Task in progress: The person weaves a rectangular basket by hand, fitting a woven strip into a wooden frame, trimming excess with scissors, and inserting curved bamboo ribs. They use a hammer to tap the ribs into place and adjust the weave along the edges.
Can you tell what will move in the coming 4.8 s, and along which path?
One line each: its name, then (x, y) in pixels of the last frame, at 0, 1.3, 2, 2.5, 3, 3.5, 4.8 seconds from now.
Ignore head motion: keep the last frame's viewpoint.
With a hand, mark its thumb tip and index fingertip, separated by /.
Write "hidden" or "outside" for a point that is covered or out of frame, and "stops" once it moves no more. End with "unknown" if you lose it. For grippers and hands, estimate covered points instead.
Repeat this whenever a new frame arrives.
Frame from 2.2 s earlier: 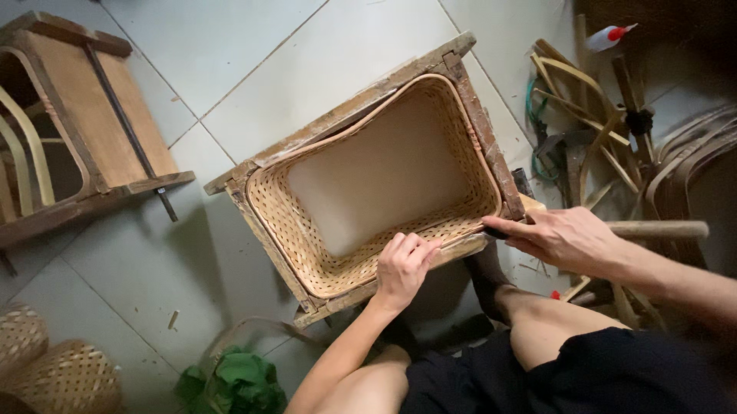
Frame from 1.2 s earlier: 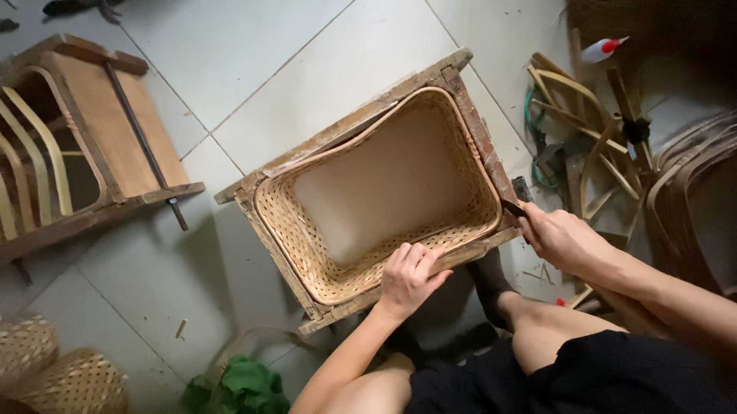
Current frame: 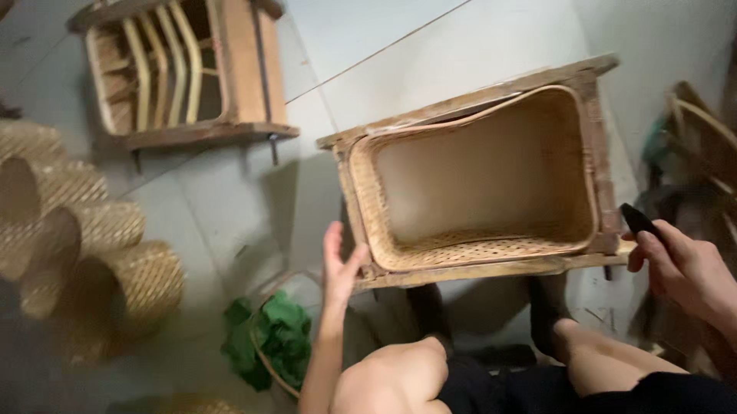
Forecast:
wooden-handled knife with dark blade: (685, 276) (360, 154) (325, 161) (623, 184) (710, 289) (697, 274) (697, 274)
green-handled scissors: (656, 155) (656, 155) (656, 155) (656, 155) (656, 155) (656, 155) (547, 147)
left hand: (365, 245)/(338, 223) (381, 226)/(355, 216) (381, 229)/(358, 222) (411, 263)/(408, 254) (427, 217)/(430, 201) (507, 233)/(514, 227) (458, 167)/(460, 130)
right hand: (639, 236)/(637, 250) (376, 189)/(370, 187) (363, 196)/(364, 188) (630, 119)/(594, 116) (657, 245)/(664, 232) (640, 218)/(670, 213) (554, 162)/(575, 133)

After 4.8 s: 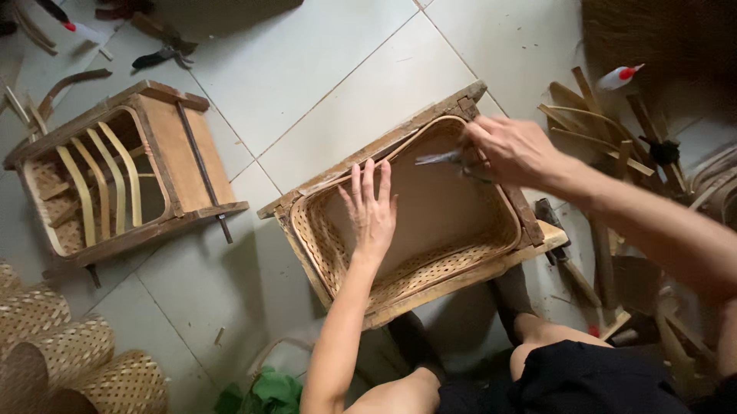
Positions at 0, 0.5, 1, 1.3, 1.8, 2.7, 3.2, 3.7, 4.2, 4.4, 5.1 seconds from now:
green-handled scissors: (461, 158) (447, 132) (442, 130) (434, 134) (432, 137) (417, 144) (410, 144) (415, 145) (399, 155) stops
left hand: (395, 193)/(384, 162) (397, 200)/(386, 165) (398, 193)/(390, 158) (397, 198)/(393, 166) (361, 197)/(370, 172) (352, 200)/(364, 175) (344, 204)/(359, 182) (345, 206)/(360, 180) (345, 204)/(360, 180) (334, 204)/(345, 179) (329, 206)/(339, 181)
right hand: (468, 168)/(475, 141) (456, 140)/(449, 111) (457, 143)/(447, 110) (440, 140)/(434, 114) (426, 131)/(429, 123) (417, 145)/(418, 133) (411, 143)/(415, 132) (423, 147)/(415, 128) (410, 152)/(399, 144) (406, 155)/(404, 144) (409, 152)/(395, 143)

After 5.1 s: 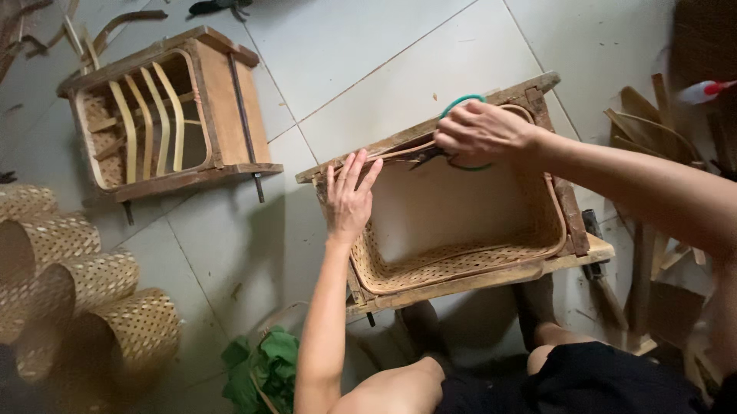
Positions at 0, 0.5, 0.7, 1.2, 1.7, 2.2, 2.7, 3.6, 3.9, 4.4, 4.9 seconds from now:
green-handled scissors: (442, 147) (442, 147) (442, 146) (439, 153) (427, 159) (434, 150) (435, 148) (417, 154) (414, 156) (406, 156) (400, 157)
left hand: (364, 185)/(380, 161) (364, 185)/(380, 162) (365, 183)/(380, 162) (365, 182)/(376, 161) (363, 183)/(372, 164) (367, 178)/(374, 165) (367, 178)/(372, 163) (366, 178)/(369, 162) (354, 180)/(361, 161) (344, 180)/(350, 167) (340, 184)/(345, 166)
right hand: (457, 142)/(445, 131) (450, 150)/(450, 131) (452, 146)/(450, 133) (440, 158)/(442, 138) (428, 157)/(431, 141) (445, 151)/(441, 132) (441, 154)/(446, 134) (419, 161)/(423, 141) (417, 159)/(419, 141) (409, 159)/(412, 143) (402, 156)/(402, 144)

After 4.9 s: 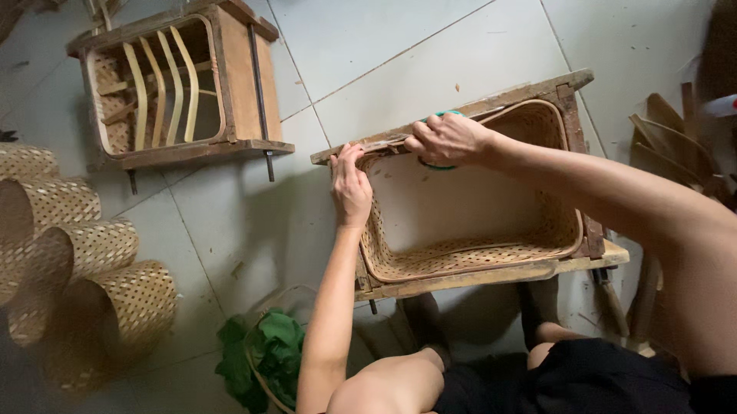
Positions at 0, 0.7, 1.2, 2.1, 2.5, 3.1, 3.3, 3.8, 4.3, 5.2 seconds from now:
green-handled scissors: (416, 147) (412, 149) (415, 147) (562, 91) (610, 123) stops
left hand: (353, 170)/(360, 153) (348, 168)/(350, 144) (350, 166)/(352, 143) (429, 158)/(409, 122) (456, 142)/(426, 125) (426, 128)/(427, 119) (428, 127)/(425, 121) (451, 174)/(433, 130) (433, 286)/(436, 279) (407, 265)/(409, 250)
right hand: (418, 147)/(420, 135) (413, 147)/(418, 139) (416, 145)/(421, 134) (574, 55)/(558, 78) (595, 92)/(605, 84) (462, 135)/(459, 131) (465, 120)/(454, 104) (483, 179)/(459, 160) (456, 295)/(452, 287) outside

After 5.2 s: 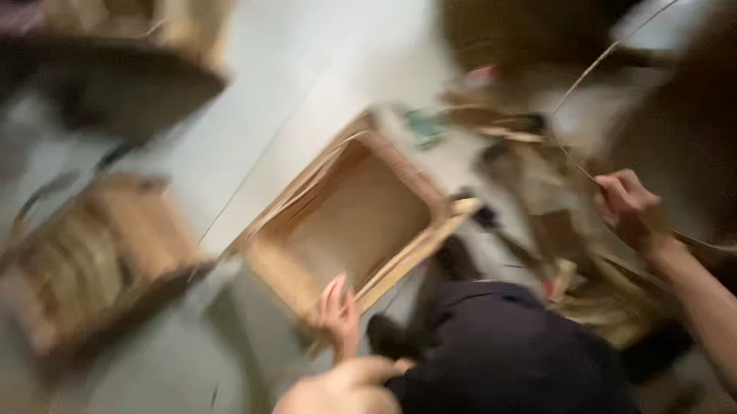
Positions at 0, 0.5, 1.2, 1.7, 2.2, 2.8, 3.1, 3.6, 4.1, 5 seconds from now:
long thin bamboo strip: (555, 121) (383, 92) (364, 90) (373, 94) (360, 97) (373, 121) (377, 117) stops
left hand: (348, 292)/(343, 278) (347, 295)/(333, 279) (376, 312)/(348, 297) (376, 305)/(353, 300) (372, 314)/(350, 307) (376, 318)/(350, 312) (374, 317)/(348, 311) (371, 317)/(345, 310) (371, 310)/(347, 306) (369, 306)/(345, 304)
right hand: (597, 190)/(595, 175) (402, 265)/(369, 267) (393, 270)/(372, 274) (394, 270)/(378, 272) (384, 103)/(394, 114) (413, 142)/(408, 131) (425, 137)/(417, 123) (468, 227)/(446, 205) (462, 226)/(442, 211) (470, 218)/(445, 206)

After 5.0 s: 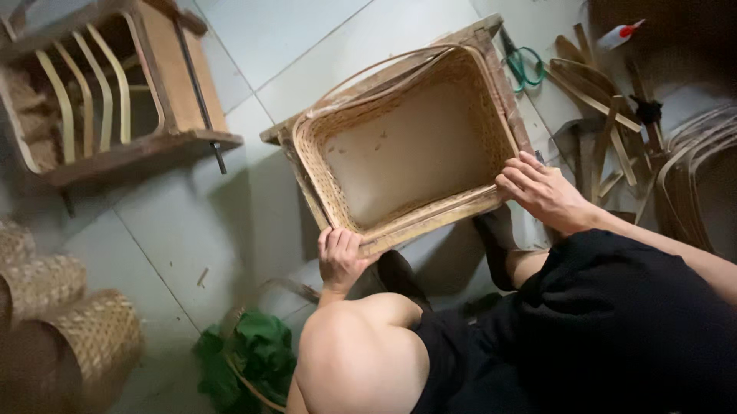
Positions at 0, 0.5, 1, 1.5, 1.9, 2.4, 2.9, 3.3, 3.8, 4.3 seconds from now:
long thin bamboo strip: (472, 49) (471, 39) (466, 52) (467, 65) (473, 72) stops
left hand: (382, 248)/(359, 239) (384, 235)/(362, 226) (379, 248)/(357, 242) (384, 269)/(368, 268) (390, 274)/(376, 278) (331, 223)/(332, 224) (321, 190)/(304, 196) (321, 188)/(306, 193) (390, 145)/(392, 111) (395, 151)/(403, 128)
right hand: (520, 196)/(500, 175) (515, 185)/(502, 168) (496, 189)/(506, 178) (425, 222)/(426, 214) (334, 208)/(338, 198) (378, 119)/(363, 115) (397, 150)/(383, 142) (393, 150)/(390, 148) (417, 169)/(401, 158) (325, 209)/(329, 201)

